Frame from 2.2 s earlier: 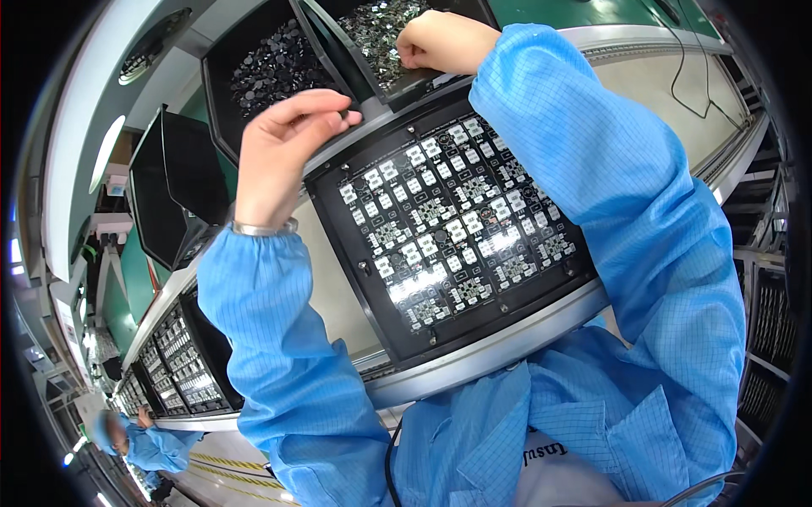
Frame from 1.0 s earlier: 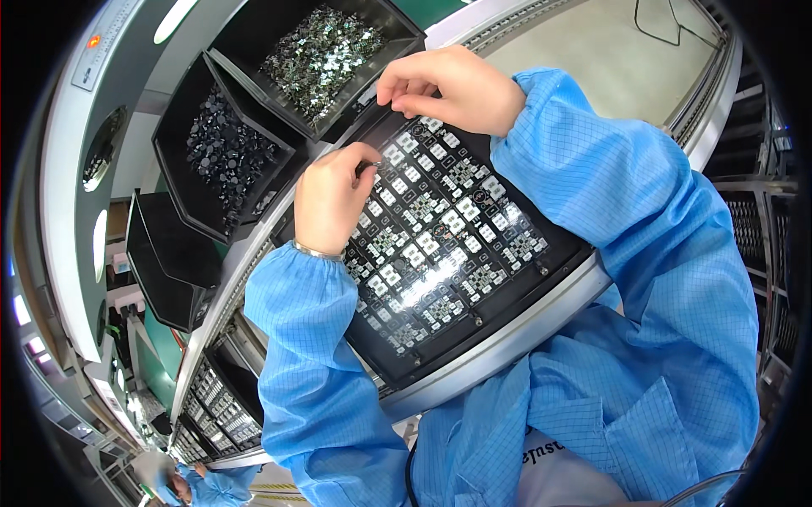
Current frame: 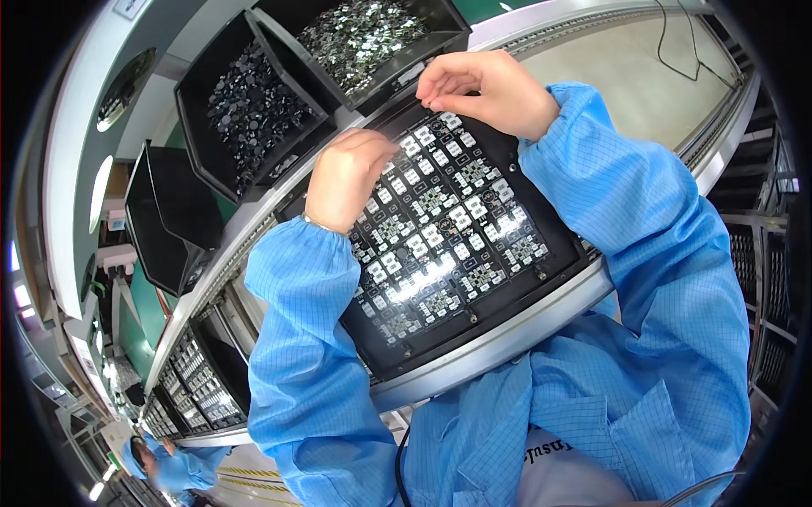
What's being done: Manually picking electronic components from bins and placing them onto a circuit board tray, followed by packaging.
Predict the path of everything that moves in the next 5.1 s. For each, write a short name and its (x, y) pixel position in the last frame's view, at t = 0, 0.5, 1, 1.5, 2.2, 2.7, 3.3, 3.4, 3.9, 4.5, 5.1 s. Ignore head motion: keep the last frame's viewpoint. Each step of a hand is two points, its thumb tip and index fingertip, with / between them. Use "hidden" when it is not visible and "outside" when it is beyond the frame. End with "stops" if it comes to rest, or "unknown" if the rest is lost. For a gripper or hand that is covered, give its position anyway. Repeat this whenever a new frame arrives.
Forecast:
left hand: (388, 159)/(392, 150) (372, 138)/(383, 126) (302, 111)/(298, 105) (304, 88)/(294, 90) (435, 227)/(432, 206) (434, 226)/(443, 202) (430, 229)/(451, 190) (429, 231)/(451, 193) (425, 236)/(447, 200) (371, 222)/(382, 180) (314, 91)/(316, 81)
right hand: (433, 105)/(423, 95) (452, 172)/(447, 167) (466, 218)/(452, 210) (430, 109)/(409, 94) (392, 43)/(386, 40) (411, 14)/(395, 9) (408, 12)/(394, 9) (408, 10)/(395, 7) (412, 2)/outside (422, 99)/(388, 82) (426, 123)/(400, 108)

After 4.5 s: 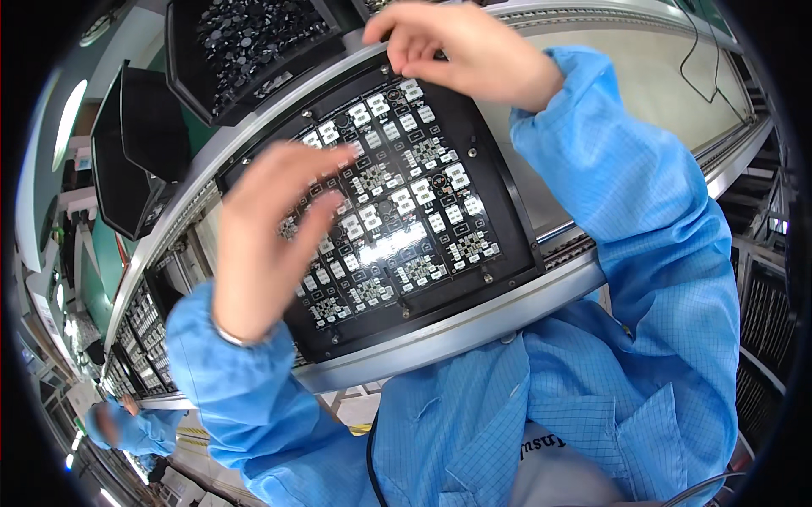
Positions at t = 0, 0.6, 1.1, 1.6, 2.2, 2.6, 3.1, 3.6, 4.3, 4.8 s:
small round black component: hidden hidden hidden (374, 97) (381, 90) (381, 93) (388, 99) (395, 78) stops
left hand: (327, 194)/(344, 150) (292, 36)/(298, 26) (262, 31)/(271, 11) (373, 107)/(372, 76) (377, 100)/(395, 70) (377, 101)/(395, 76) (383, 106)/(403, 88) (320, 10)/(341, 1) (346, 9)/outside (415, 173)/(408, 132)
right hand: (410, 61)/(374, 37) (410, 87)/(383, 66) (412, 30)/(401, 3) outside outside outside outside (458, 122)/(438, 109) (460, 175)/(434, 153) (480, 153)/(453, 128)

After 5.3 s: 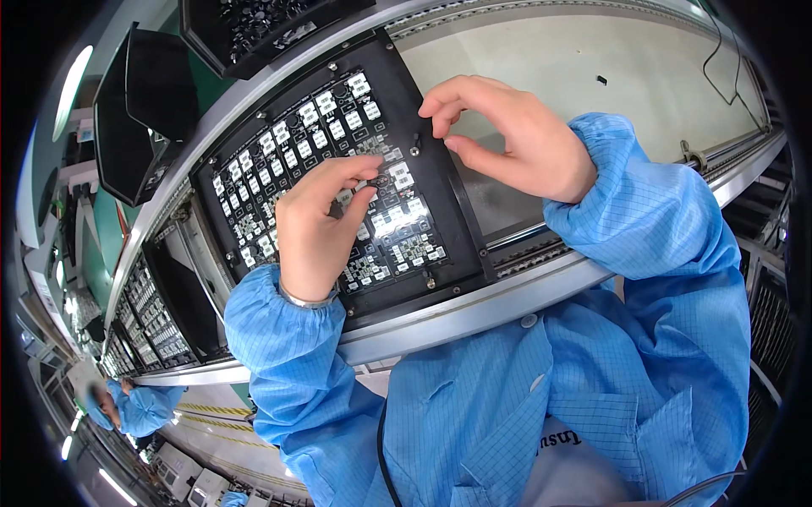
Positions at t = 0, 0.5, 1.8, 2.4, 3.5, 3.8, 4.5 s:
black circuit board tray: (324, 193) (324, 193) (329, 194) (367, 172) (249, 249) stops
small round black component: (364, 181) (377, 182) (336, 220) (336, 220) hidden hidden hidden
bunch of ribbed metal clips: hidden hidden (103, 176) (93, 196) (221, 308) (216, 309) (234, 279)
left hand: (368, 192)/(376, 159) (368, 192)/(379, 162) (123, 180)/(118, 173) (84, 195)/(86, 185) (204, 301)/(205, 250) (208, 305)/(204, 257) (213, 259)/(229, 259)
right hand: (461, 140)/(428, 113) (465, 143)/(433, 115) (480, 171)/(478, 170) (501, 170)/(504, 173) (226, 327)/(204, 305) (238, 324)/(219, 303) (205, 282)/(174, 271)

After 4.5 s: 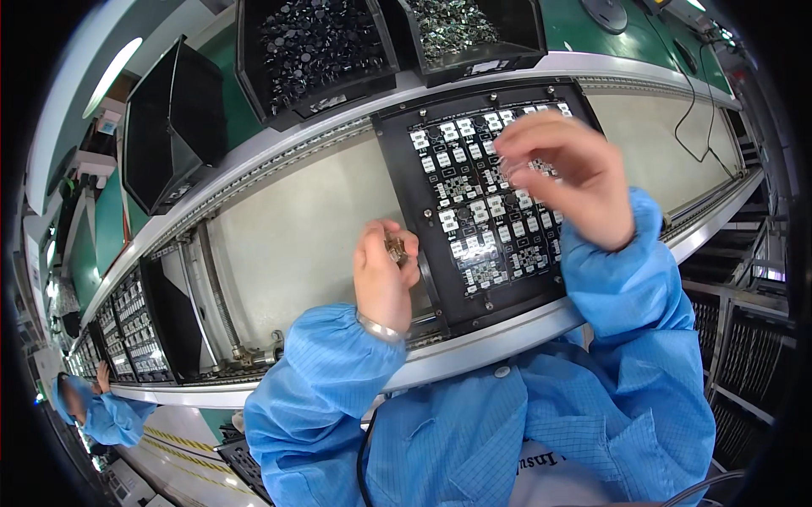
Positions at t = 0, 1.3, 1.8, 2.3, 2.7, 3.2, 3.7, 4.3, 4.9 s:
bunch of ribbed metal clips: (396, 250) (427, 285) (432, 284) (442, 279) (446, 277) (439, 251) (439, 245) (440, 217) (458, 224)
ribbed metal clip: (510, 169) (453, 132) (451, 133) (452, 133) (450, 137) (453, 134) (448, 129) stops
ribbed metal clip: hidden hidden hidden hidden hidden hidden (456, 232) (486, 205) (539, 184)
left hand: (376, 221)/(396, 226) (419, 250)/(438, 263) (424, 253)/(444, 264) (434, 244)/(453, 258) (438, 241)/(457, 256) (424, 224)/(447, 231) (421, 216)/(451, 220) (419, 199)/(441, 207) (447, 197)/(462, 205)
right hand: (520, 180)/(504, 152) (469, 135)/(440, 115) (466, 138)/(439, 117) (466, 137)/(441, 117) (463, 142)/(440, 124) (462, 136)/(448, 123) (471, 248)/(451, 227) (500, 205)/(481, 201) (541, 196)/(537, 191)

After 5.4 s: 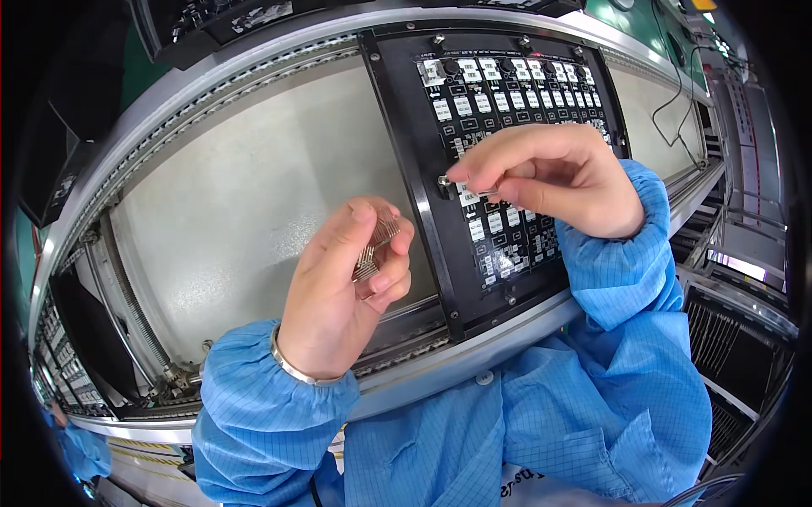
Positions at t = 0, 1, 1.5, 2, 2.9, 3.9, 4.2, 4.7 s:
bunch of ribbed metal clips: (374, 247) (372, 244) (371, 242) (383, 244) (330, 219) (331, 212) (325, 208) (363, 231)
ribbed metal clip: (482, 190) (454, 195) (444, 205) (438, 198) (433, 177) stops
ribbed metal clip: hidden hidden hidden hidden (484, 67) (430, 70) (416, 72) (408, 73)
right hand: (509, 206)/(482, 193) (471, 206)/(442, 177) (461, 216)/(433, 184) (462, 213)/(446, 184) (499, 78)/(479, 56) (440, 74)/(404, 42) (428, 77)/(390, 45) (419, 76)/(391, 45)

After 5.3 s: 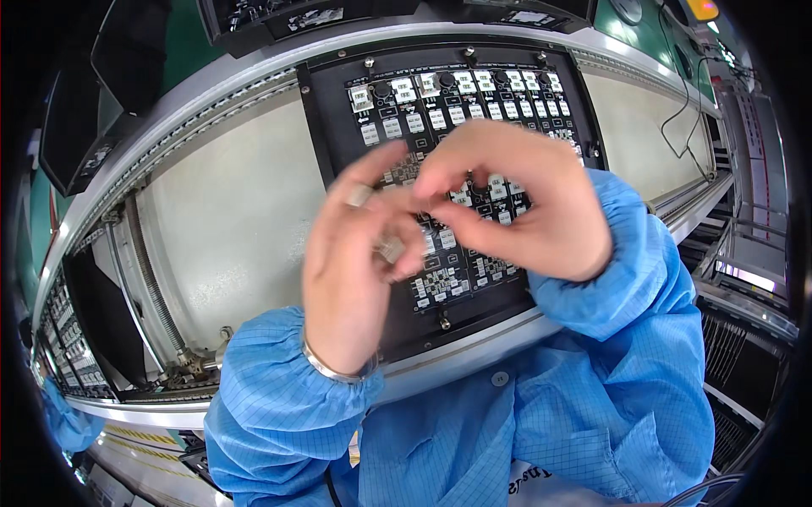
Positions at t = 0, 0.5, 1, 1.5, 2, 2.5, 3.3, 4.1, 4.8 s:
bunch of ribbed metal clips: (383, 236) (348, 198) (362, 212) (371, 214) (390, 227) (434, 271) (463, 294) (478, 257) (481, 260)
ribbed metal clip: (420, 210) (542, 176) (523, 192) (519, 184) (510, 189) hidden hidden (513, 179) (513, 179)
ribbed metal clip: hidden hidden hidden hidden hidden (436, 232) (488, 214) (528, 76) (521, 78)
left hand: (360, 182)/(391, 152) (331, 168)/(345, 147) (355, 176)/(378, 150) (369, 176)/(391, 151) (393, 182)/(417, 156) (450, 243)/(482, 225) (483, 247)/(509, 213) (495, 237)/(513, 200) (505, 233)/(521, 195)
right hand: (454, 210)/(435, 188) (554, 179)/(550, 152) (540, 193)/(525, 177) (529, 191)/(502, 160) (529, 197)/(510, 171) (478, 245)/(441, 208) (506, 211)/(483, 210) (538, 83)/(515, 49) (528, 86)/(506, 43)

